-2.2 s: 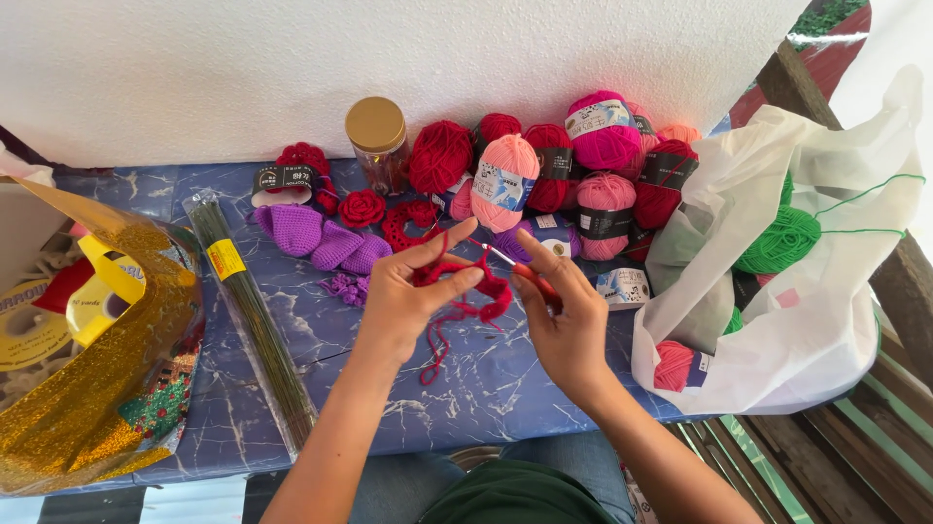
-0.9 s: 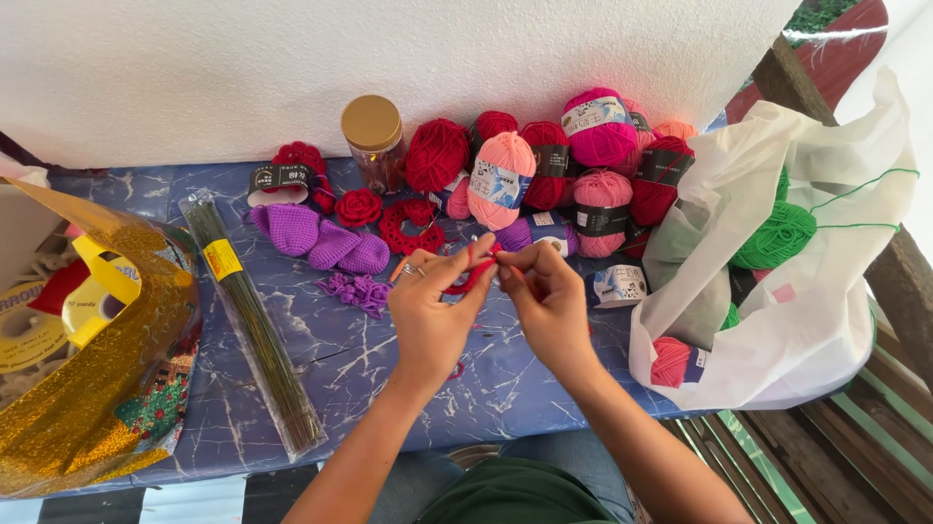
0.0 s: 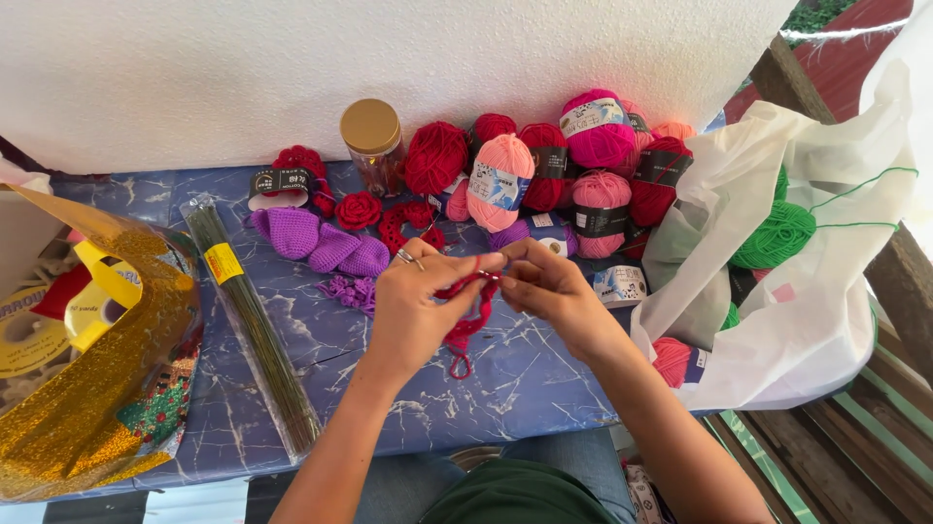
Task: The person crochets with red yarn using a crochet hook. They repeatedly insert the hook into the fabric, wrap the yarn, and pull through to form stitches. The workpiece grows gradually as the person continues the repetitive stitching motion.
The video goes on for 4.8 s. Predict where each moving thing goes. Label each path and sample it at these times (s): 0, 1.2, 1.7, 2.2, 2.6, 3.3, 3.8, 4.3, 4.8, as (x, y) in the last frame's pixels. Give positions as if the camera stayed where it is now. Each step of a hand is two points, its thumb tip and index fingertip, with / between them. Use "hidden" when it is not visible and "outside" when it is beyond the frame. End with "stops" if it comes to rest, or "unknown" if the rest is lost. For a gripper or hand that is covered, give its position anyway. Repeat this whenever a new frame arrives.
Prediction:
red crochet piece with yarn: (472, 304) (467, 291) (459, 285) (492, 290) (470, 284) (475, 285) (464, 295) (465, 288) (466, 280)
left hand: (488, 283)/(496, 255) (483, 277)/(475, 226) (479, 287)/(482, 248) (485, 280)/(475, 231) (483, 284)/(474, 246) (480, 272)/(487, 252) (487, 269)/(464, 226) (492, 271)/(472, 232) (479, 267)/(462, 220)
right hand: (505, 280)/(493, 266) (498, 280)/(508, 266) (516, 282)/(499, 268) (507, 278)/(496, 249) (531, 276)/(504, 273) (525, 274)/(507, 273) (498, 272)/(488, 257) (518, 275)/(490, 261) (505, 274)/(513, 256)

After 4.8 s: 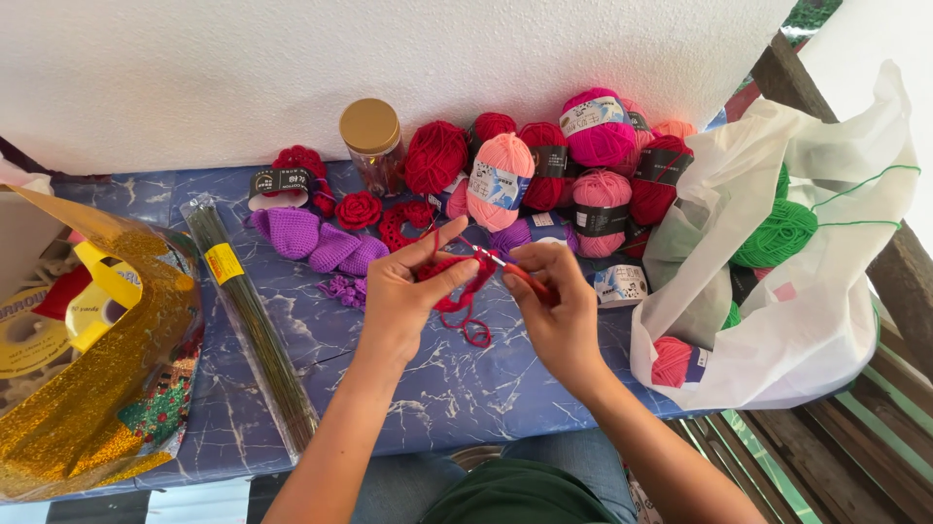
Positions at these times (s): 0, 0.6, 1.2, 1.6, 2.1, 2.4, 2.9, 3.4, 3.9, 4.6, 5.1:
orange-handled crochet hook: (519, 272) (512, 285) (516, 275) (506, 289) (526, 284) (516, 274) (506, 284) (520, 278) (516, 273) (518, 278) (505, 279)
red crochet piece with yarn: (468, 281) (470, 300) (477, 294) (470, 297) (471, 302) (479, 293) (473, 296) (476, 297) (465, 294) stops
left hand: (481, 268)/(463, 221) (488, 282)/(490, 252) (478, 275)/(467, 248) (491, 285)/(506, 267) (484, 281)/(485, 230) (500, 284)/(486, 224) (501, 280)/(511, 262) (477, 271)/(476, 232) (468, 262)/(479, 241) (478, 274)/(466, 228) (491, 278)/(491, 241)
right hand: (507, 275)/(514, 257) (505, 280)/(488, 264) (521, 276)/(499, 264) (506, 285)/(486, 271) (520, 285)/(504, 262) (505, 284)/(516, 233) (509, 286)/(490, 258) (536, 279)/(501, 270) (507, 280)/(495, 282) (515, 280)/(486, 261) (504, 279)/(499, 261)

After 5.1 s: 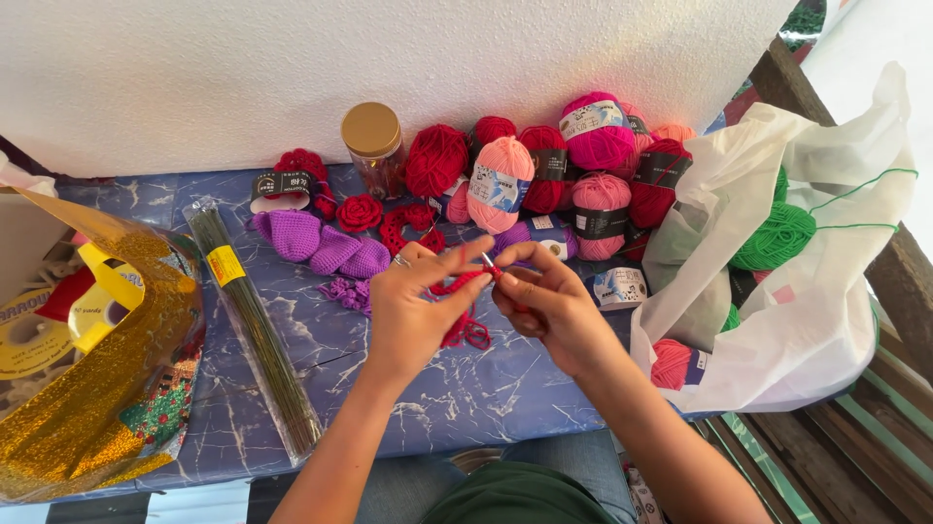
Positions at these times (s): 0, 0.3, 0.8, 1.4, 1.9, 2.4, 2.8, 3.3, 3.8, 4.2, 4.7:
orange-handled crochet hook: (504, 281) (516, 275) (508, 289) (524, 280) (521, 278) (519, 285) (517, 278) stops
red crochet piece with yarn: (468, 291) (475, 292) (463, 295) (462, 290) (495, 289) (464, 287) (484, 290) (482, 294) (465, 293) (473, 288) (467, 294)
left hand: (491, 280)/(490, 242) (470, 274)/(462, 239) (483, 277)/(490, 254) (478, 280)/(469, 244) (485, 285)/(480, 233) (484, 286)/(474, 237) (483, 284)/(477, 243) (484, 268)/(501, 262) (488, 272)/(465, 239) (486, 278)/(473, 247) (486, 278)/(470, 233)
right hand: (504, 281)/(499, 262) (523, 276)/(498, 260) (506, 284)/(490, 264) (518, 286)/(502, 266) (515, 283)/(507, 253) (539, 286)/(502, 280) (534, 282)/(503, 281) (513, 281)/(507, 280) (516, 280)/(498, 264) (520, 283)/(495, 267) (510, 277)/(502, 256)

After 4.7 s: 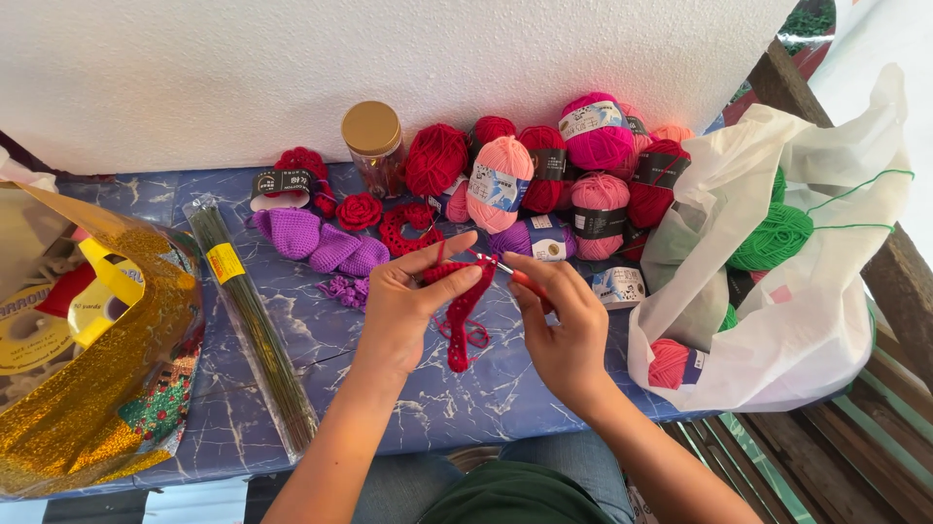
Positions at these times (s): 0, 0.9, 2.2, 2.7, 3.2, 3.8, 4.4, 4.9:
red crochet piece with yarn: (468, 295) (480, 297) (476, 304) (490, 296) (468, 294) (474, 291) (483, 294) (461, 295)
left hand: (487, 279)/(471, 235) (492, 282)/(481, 236) (488, 291)/(500, 257) (478, 290)/(466, 236) (491, 296)/(497, 250) (474, 279)/(466, 240) (498, 285)/(483, 239) (481, 276)/(468, 232)
right hand: (511, 279)/(504, 257) (506, 285)/(514, 262) (516, 297)/(500, 267) (529, 282)/(509, 258) (522, 295)/(498, 263) (527, 284)/(504, 271) stops

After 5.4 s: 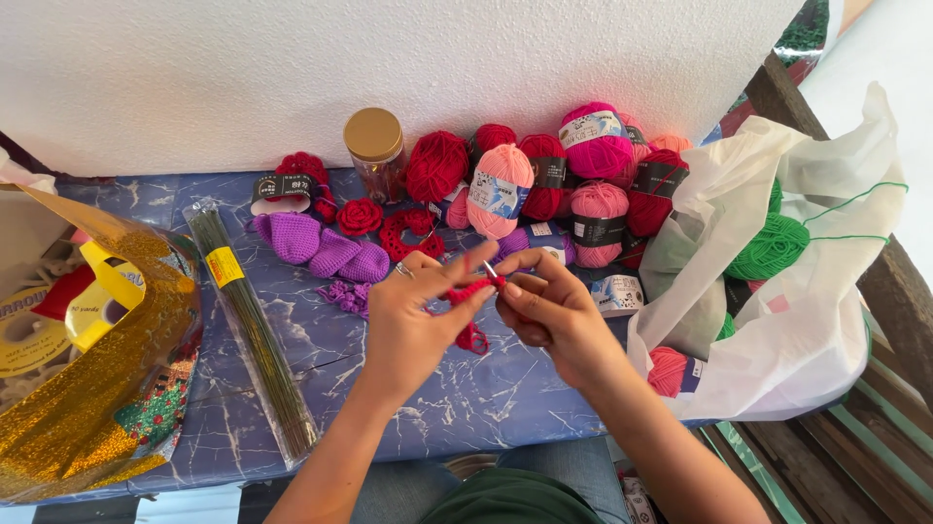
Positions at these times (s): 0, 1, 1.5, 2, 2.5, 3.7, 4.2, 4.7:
orange-handled crochet hook: (506, 288) (515, 300) (516, 278) (514, 290) (526, 290) (542, 307) (536, 302) (525, 294)
red crochet piece with yarn: (468, 300) (460, 304) (458, 291) (469, 307) (488, 310) (522, 324) (504, 319) (487, 310)
left hand: (492, 287)/(493, 248) (491, 299)/(499, 272) (483, 285)/(472, 241) (499, 291)/(490, 246) (465, 272)/(469, 251) (385, 250)/(389, 173) (458, 298)/(483, 263) (502, 303)/(487, 243)
right hand: (508, 288)/(499, 270) (517, 299)/(496, 277) (521, 282)/(498, 265) (491, 305)/(496, 306) (505, 309)/(514, 316) (526, 331)/(534, 332) (516, 326)/(527, 325) (510, 319)/(509, 314)

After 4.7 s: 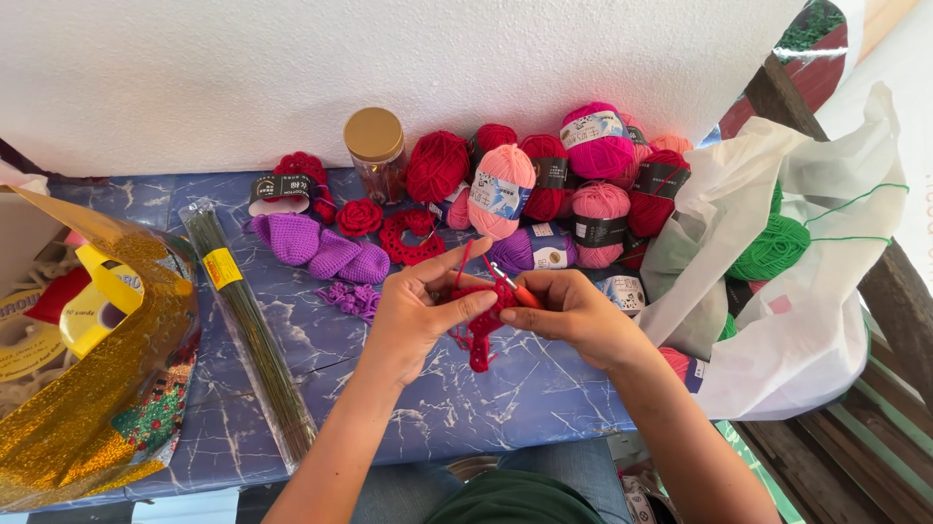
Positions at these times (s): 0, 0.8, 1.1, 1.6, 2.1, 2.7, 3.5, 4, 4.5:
red crochet piece with yarn: (484, 310) (473, 293) (488, 297) (468, 296) (481, 301) (464, 289) (469, 300) (459, 298) (475, 299)
left hand: (499, 303)/(484, 243) (481, 294)/(474, 225) (479, 287)/(470, 237) (487, 292)/(476, 239) (484, 284)/(484, 249) (487, 279)/(466, 230) (479, 289)/(476, 255) (467, 279)/(461, 245) (487, 289)/(478, 257)
right hand: (506, 319)/(505, 314) (509, 285)/(497, 252) (528, 283)/(511, 259) (553, 281)/(509, 283) (539, 282)/(511, 285) (498, 281)/(500, 274) (511, 288)/(488, 272) (516, 280)/(493, 265) (512, 291)/(487, 274)

